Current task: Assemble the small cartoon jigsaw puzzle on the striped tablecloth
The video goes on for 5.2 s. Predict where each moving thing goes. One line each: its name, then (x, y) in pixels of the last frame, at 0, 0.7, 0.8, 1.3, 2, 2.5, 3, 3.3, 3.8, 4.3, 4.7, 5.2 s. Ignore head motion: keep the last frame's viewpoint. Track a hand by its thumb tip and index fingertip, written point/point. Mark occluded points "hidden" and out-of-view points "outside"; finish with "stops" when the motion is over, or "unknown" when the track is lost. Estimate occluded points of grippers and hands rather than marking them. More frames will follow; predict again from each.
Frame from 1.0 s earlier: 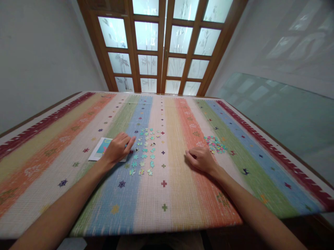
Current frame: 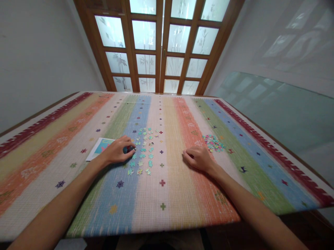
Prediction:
jigsaw piece with dark and white markings: (135, 148) (152, 154) (158, 157) (171, 164) (174, 160) (174, 160) (173, 164) stops
pale turquoise jigsaw piece: (138, 142) (138, 142) (138, 142) (138, 142) (137, 139) (137, 139) (165, 164) (166, 166) stops
left hand: (134, 150)/(135, 151) (149, 154)/(152, 152) (155, 158)/(157, 157) (170, 166)/(171, 165) (136, 139)/(139, 138) (137, 138)/(136, 138) (164, 166)/(165, 164) (165, 167)/(168, 166) (166, 167)/(170, 166) (166, 168)/(168, 168) (166, 168)/(169, 170) (167, 168)/(166, 173)
right hand: (185, 153)/(191, 161) (179, 157)/(181, 160) (176, 162)/(177, 160) (175, 169)/(171, 164) (175, 165)/(175, 162) (176, 165)/(175, 162) (174, 169)/(174, 166) (173, 171)/(173, 167) (172, 170)/(172, 167) stops

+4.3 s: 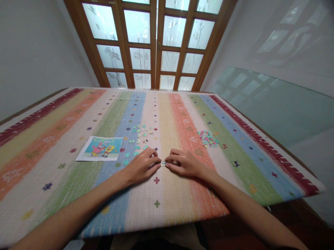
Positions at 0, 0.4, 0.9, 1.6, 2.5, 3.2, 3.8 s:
jigsaw piece with dark red patch: (146, 141) (146, 141) (146, 141) (146, 141) (145, 141) (145, 142) (162, 159)
left hand: (160, 165)/(162, 165) (160, 165)/(163, 167) (161, 166)/(160, 170) (142, 143)/(142, 143) (144, 143)/(143, 145) (144, 143)/(143, 144) (161, 156)/(162, 154)
right hand: (167, 165)/(166, 164) (167, 165)/(165, 165) (167, 165)/(166, 165) (166, 165)/(166, 165) (171, 161)/(167, 163) (171, 161)/(168, 163) (169, 163)/(162, 158)

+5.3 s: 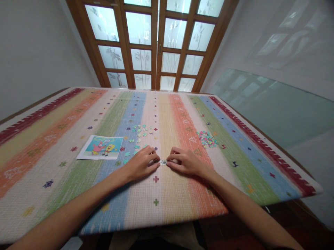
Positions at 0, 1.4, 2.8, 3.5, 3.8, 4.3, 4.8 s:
yellow-green jigsaw piece: (133, 169) (133, 169) (158, 163) stops

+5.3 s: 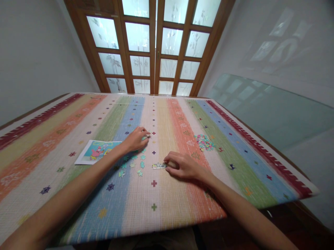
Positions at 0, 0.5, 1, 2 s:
pale yellow and turquoise jigsaw piece: (149, 136) (150, 139) (149, 165) (152, 165)
left hand: (147, 139)/(150, 137) (149, 140)/(148, 141) (150, 161)/(151, 165) (152, 162)/(154, 168)

